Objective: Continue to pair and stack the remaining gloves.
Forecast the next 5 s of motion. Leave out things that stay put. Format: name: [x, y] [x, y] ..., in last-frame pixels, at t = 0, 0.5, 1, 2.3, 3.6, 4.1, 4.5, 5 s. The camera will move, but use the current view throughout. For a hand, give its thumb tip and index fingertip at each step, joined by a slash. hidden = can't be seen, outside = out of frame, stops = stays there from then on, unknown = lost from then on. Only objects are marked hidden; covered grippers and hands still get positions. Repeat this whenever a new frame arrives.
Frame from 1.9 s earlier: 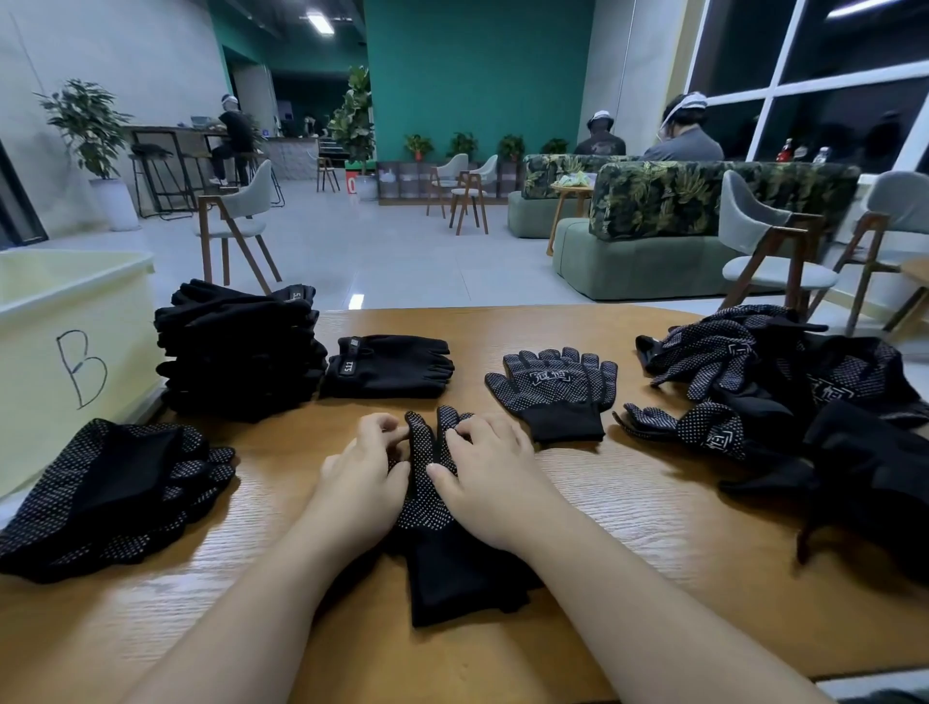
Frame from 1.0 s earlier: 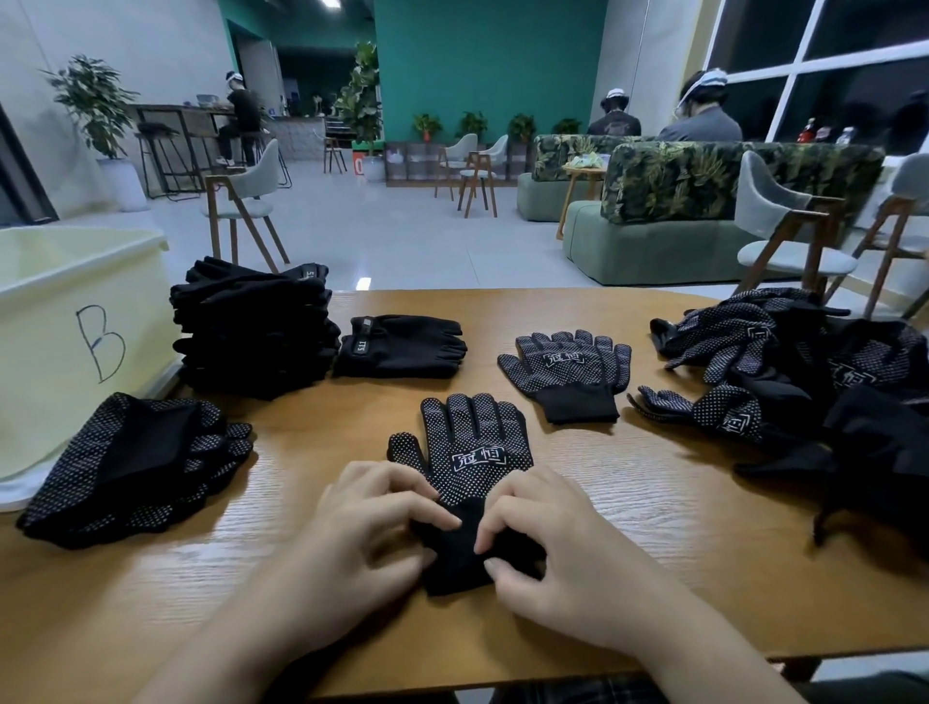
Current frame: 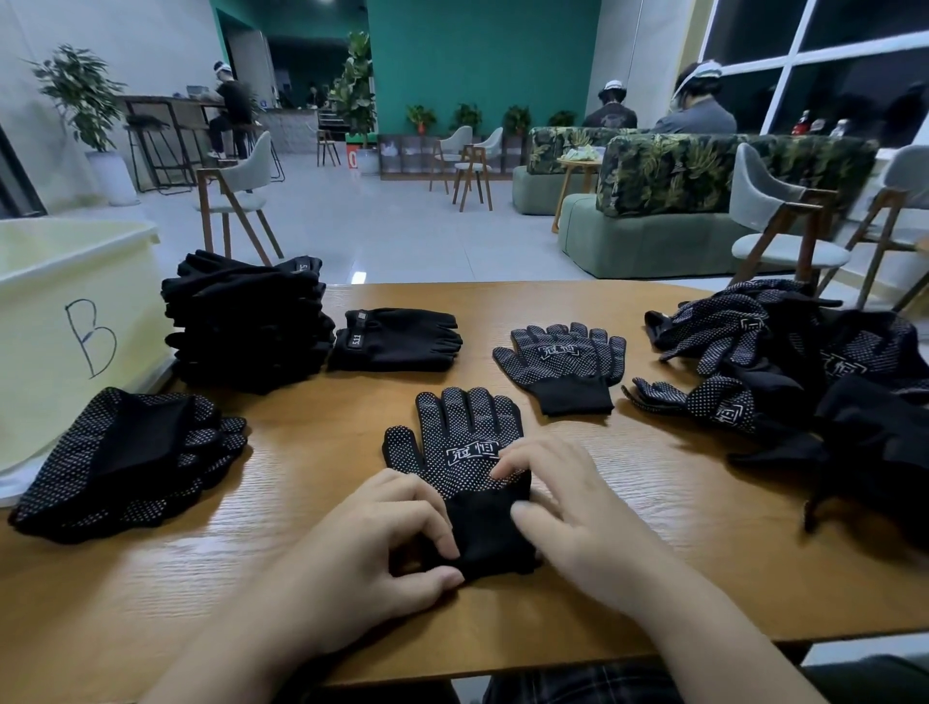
pair of black dotted gloves: [467, 479] [466, 477] [455, 471] [460, 423] [75, 470] outside [19, 429] outside
left hand: [464, 585]/[457, 557] [464, 589]/[451, 556] [458, 529]/[457, 527] [431, 437]/[428, 436] [237, 477]/[260, 461] [52, 412]/[64, 375] [111, 411]/[120, 389] [202, 426]/[227, 399]
right hand: [509, 505]/[484, 476] [496, 421]/[496, 418] [535, 535]/[477, 485] [457, 459]/[463, 431] [258, 423]/[265, 412] [139, 358]/[139, 355] [139, 386]/[160, 379] [294, 434]/[292, 407]

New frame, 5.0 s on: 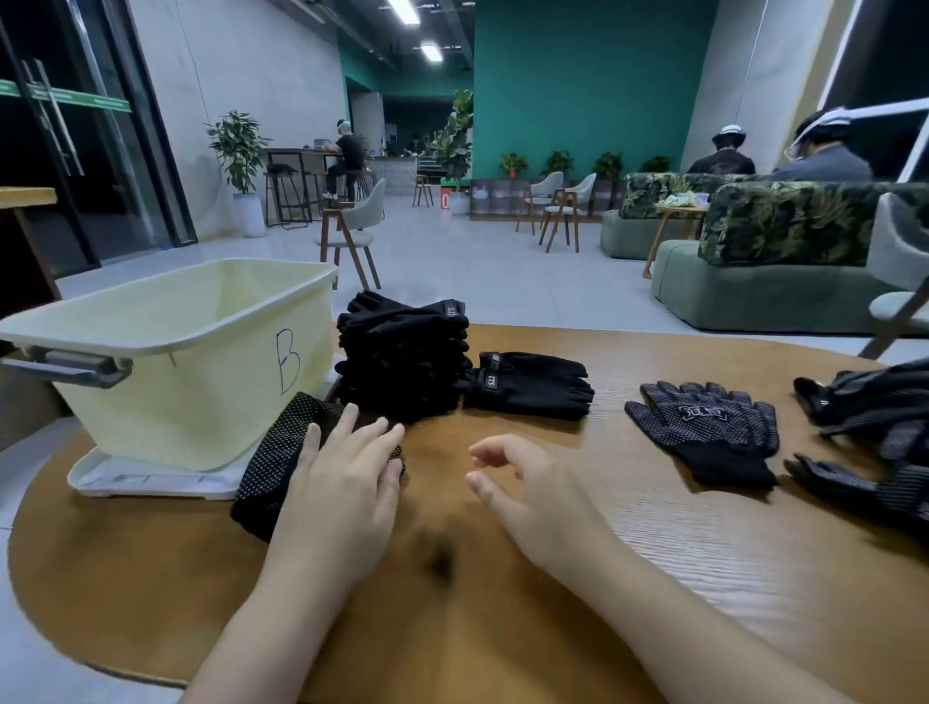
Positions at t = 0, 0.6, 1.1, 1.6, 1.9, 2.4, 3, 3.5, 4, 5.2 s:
pair of black dotted gloves: [293, 450] [334, 456] stops
black dotted knit glove: [868, 489] [868, 489] [840, 479] [768, 508] [779, 512] [785, 543] [773, 548] [622, 529] [624, 543] [700, 566]
left hand: [396, 455]/[401, 430] [655, 544]/[628, 465] [689, 554]/[675, 481] [688, 560]/[681, 491] [691, 561]/[684, 494] [719, 613]/[743, 557] [756, 598]/[790, 598] [614, 588]/[635, 578] [612, 629]/[605, 619] [673, 578]/[675, 520]
right hand: [465, 472]/[461, 446] [729, 540]/[710, 506] outside [794, 508]/[792, 468] [834, 531]/[850, 482] [718, 597]/[707, 589] [810, 566]/[778, 546] [620, 534]/[601, 494] [654, 487]/[630, 446] [740, 460]/[734, 450]

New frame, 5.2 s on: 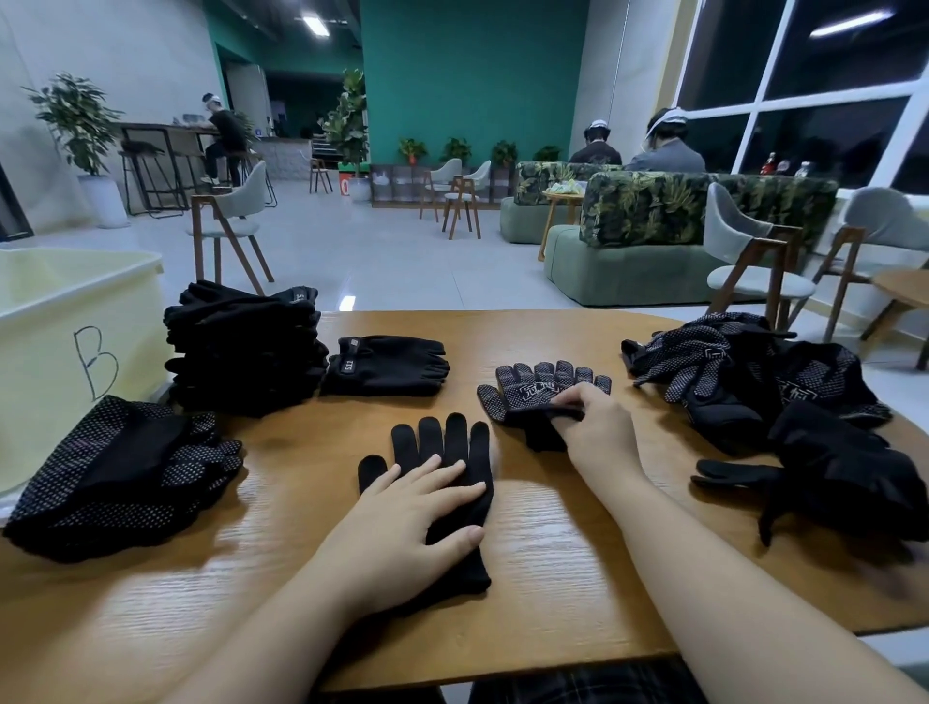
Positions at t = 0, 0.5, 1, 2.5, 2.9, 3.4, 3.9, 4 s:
black dotted knit glove with logo: [537, 402] [497, 359] [448, 391] [430, 503] [435, 508] stops
left hand: [482, 522]/[492, 472] [455, 489]/[436, 403] [430, 419]/[449, 397] [413, 613]/[438, 559] [377, 460]/[419, 441] [400, 423]/[393, 406] [414, 418]/[397, 398] [413, 416]/[401, 409]
right hand: [558, 414]/[552, 405] [502, 358]/[517, 363] [458, 425]/[467, 410] [499, 506]/[476, 518] [475, 437]/[459, 422] [455, 419]/[465, 409] [446, 416]/[460, 416] [449, 412]/[460, 416]

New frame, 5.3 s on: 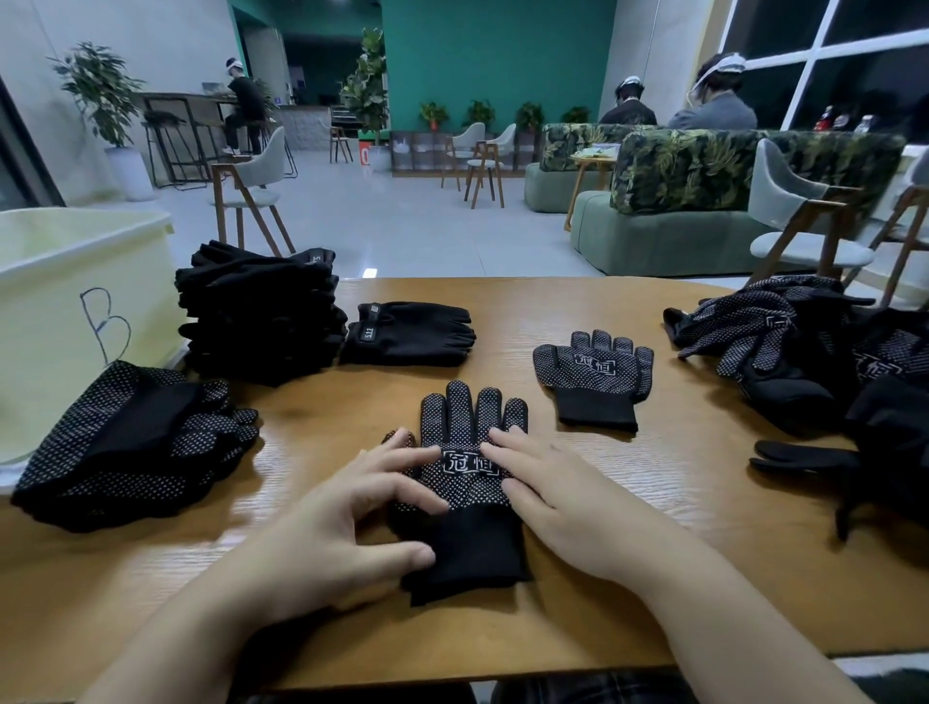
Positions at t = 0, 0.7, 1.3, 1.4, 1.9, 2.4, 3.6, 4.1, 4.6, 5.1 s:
black dotted knit glove with logo: [464, 491] [458, 484] [469, 470] [470, 462] [461, 484] [456, 473] [334, 501] [142, 401] [102, 417] [105, 390]
left hand: [438, 565]/[454, 497] [434, 567]/[452, 520] [437, 531]/[433, 468] [426, 488]/[427, 453] [426, 477]/[424, 462] [424, 496]/[426, 458] [335, 487]/[361, 441] [166, 417]/[206, 348] [72, 416]/[117, 359] [168, 391]/[159, 351]
right hand: [499, 471]/[471, 431] [528, 552]/[457, 493] [511, 492]/[481, 478] [499, 475]/[489, 480] [512, 460]/[504, 433] [478, 510]/[461, 492] [335, 467]/[356, 444] [227, 355]/[234, 329] [167, 358]/[144, 335] [172, 365]/[184, 350]

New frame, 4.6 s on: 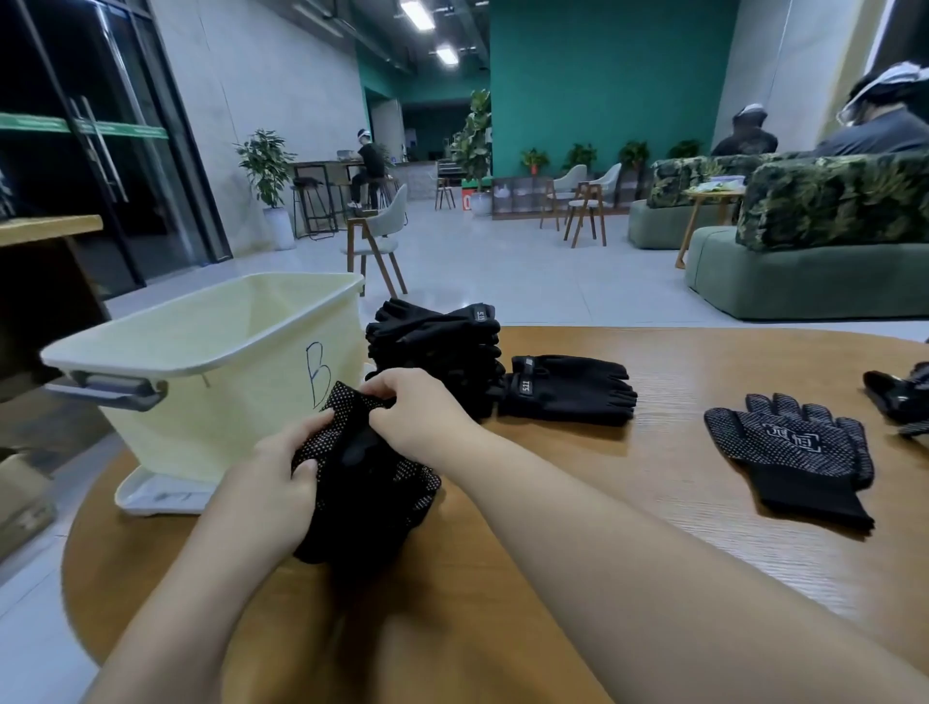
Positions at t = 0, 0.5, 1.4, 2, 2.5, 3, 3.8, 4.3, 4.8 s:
black dotted knit glove with logo: [363, 472] [364, 446] [502, 490] stops
black 5.11 fingerless glove: outside outside outside outside outside outside outside [850, 557] [875, 575]
left hand: [308, 458]/[339, 408] [379, 440]/[365, 402] [625, 511]/[572, 446] [915, 672]/[798, 508] [880, 648]/[811, 511] [928, 680]/[807, 513] [826, 609]/[834, 561] [719, 574]/[769, 546] [758, 599]/[780, 569]
right hand: [378, 410]/[357, 388] [379, 416]/[382, 401] [687, 483]/[675, 457] outside outside outside [879, 563]/[905, 548] [900, 564]/[842, 512] outside

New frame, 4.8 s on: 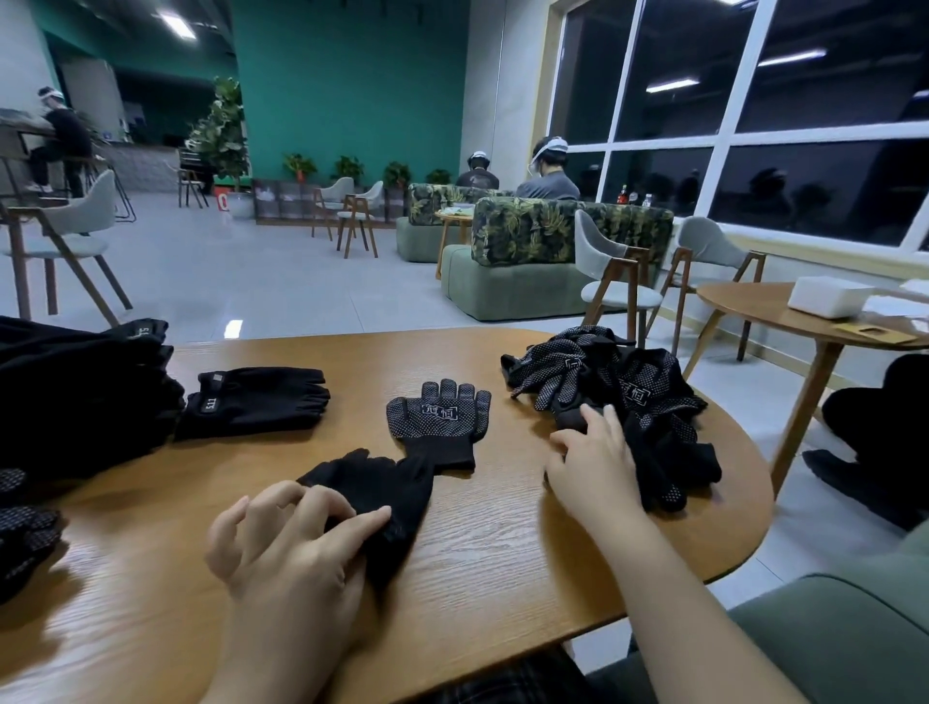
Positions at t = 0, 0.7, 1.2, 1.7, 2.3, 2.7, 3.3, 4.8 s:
black 5.11 fingerless glove: [377, 501] [363, 498] [338, 518] [335, 548] [320, 565] [313, 564] [286, 534] [242, 516]
black 5.11 fingerless glove: [578, 420] [570, 402] [493, 417] [482, 408] [400, 439] [505, 453] [522, 429] [406, 540]
left hand: [347, 545]/[379, 515] [401, 525]/[388, 532] [370, 527]/[360, 589] [341, 586]/[361, 543] [299, 565]/[272, 527] [332, 620]/[326, 539] [307, 540]/[313, 441] [371, 585]/[390, 562]
right hand: [558, 442]/[548, 426] [564, 410]/[572, 365] [524, 425]/[527, 384] [507, 404]/[519, 409] [409, 473]/[420, 458] [491, 469]/[508, 465] [536, 447]/[540, 449] [447, 467]/[413, 446]

